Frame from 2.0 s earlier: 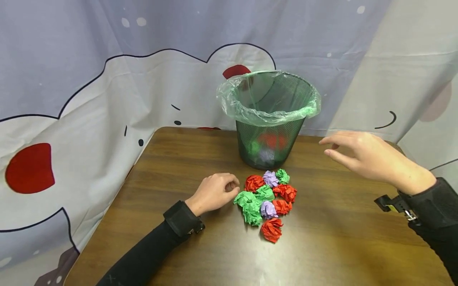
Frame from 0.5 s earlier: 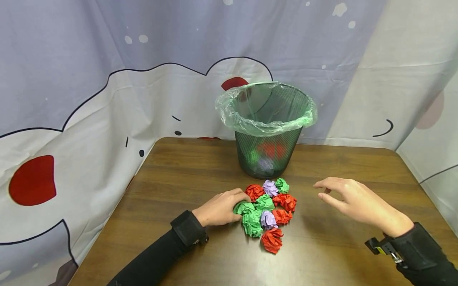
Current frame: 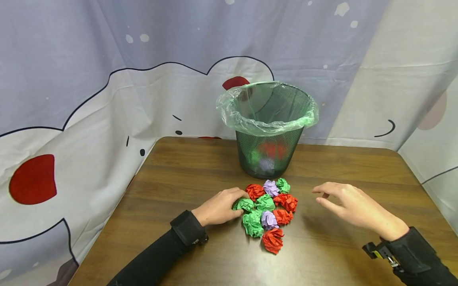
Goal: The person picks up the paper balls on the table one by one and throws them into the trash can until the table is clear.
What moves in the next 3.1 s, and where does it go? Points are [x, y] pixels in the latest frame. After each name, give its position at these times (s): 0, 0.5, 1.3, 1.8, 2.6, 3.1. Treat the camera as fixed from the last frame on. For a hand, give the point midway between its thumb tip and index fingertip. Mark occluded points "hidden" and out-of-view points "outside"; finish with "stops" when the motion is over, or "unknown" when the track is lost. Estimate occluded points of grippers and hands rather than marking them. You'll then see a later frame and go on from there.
green crumpled paper ball: [243, 205] [239, 197] [238, 174] [235, 148] [239, 105] [245, 86]
left hand: [244, 203] [239, 196] [239, 172] [236, 147] [241, 105] [247, 87]
right hand: [310, 195] [309, 198] [308, 199] [307, 201] stops

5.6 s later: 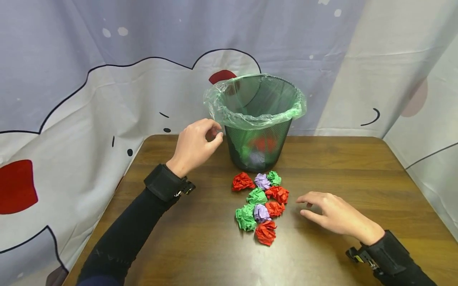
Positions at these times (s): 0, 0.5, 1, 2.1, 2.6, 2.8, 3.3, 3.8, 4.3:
red crumpled paper ball: [266, 233] [266, 233] [266, 233] [268, 234] [274, 235] [276, 233] [287, 217] [294, 194] [302, 169]
left hand: [218, 134] [219, 152] [221, 161] [221, 169] [220, 170] [220, 170] [220, 173] [220, 177] [220, 180]
right hand: [295, 206] [287, 217] [273, 231] [264, 231] [269, 230] [271, 228] [281, 213] [289, 192] [298, 167]

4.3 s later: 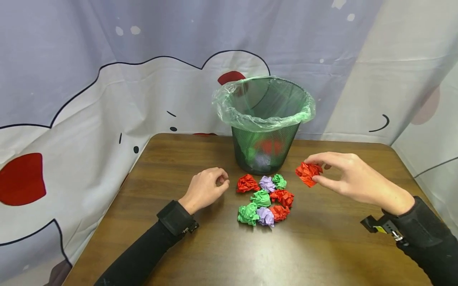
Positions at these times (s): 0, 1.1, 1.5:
red crumpled paper ball: [309, 173] [314, 99] [305, 85]
left hand: [225, 181] [225, 187] [225, 190]
right hand: [305, 171] [313, 98] [303, 85]

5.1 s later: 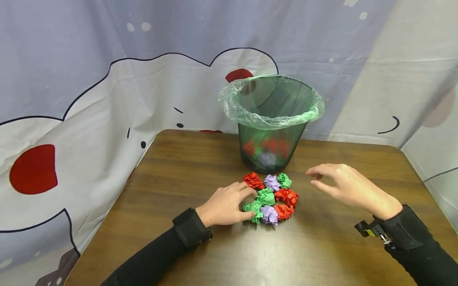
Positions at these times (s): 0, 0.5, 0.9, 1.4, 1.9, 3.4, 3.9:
green crumpled paper ball: [253, 211] [253, 212] [253, 212] [251, 211] [246, 199] [255, 104] [258, 75]
left hand: [253, 203] [257, 211] [256, 213] [253, 211] [250, 198] [258, 102] [260, 74]
right hand: [305, 178] [306, 181] [305, 183] [306, 184] [305, 186] [304, 190] [305, 191]

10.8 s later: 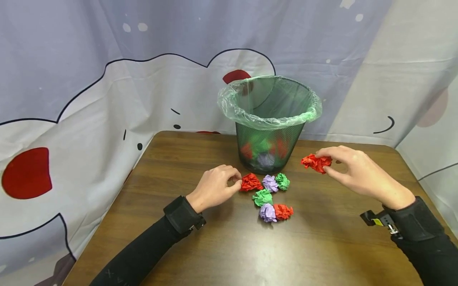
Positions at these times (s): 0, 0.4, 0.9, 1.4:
red crumpled paper ball: [316, 163] [324, 145] [326, 113] [314, 85]
right hand: [316, 164] [323, 145] [327, 112] [315, 85]

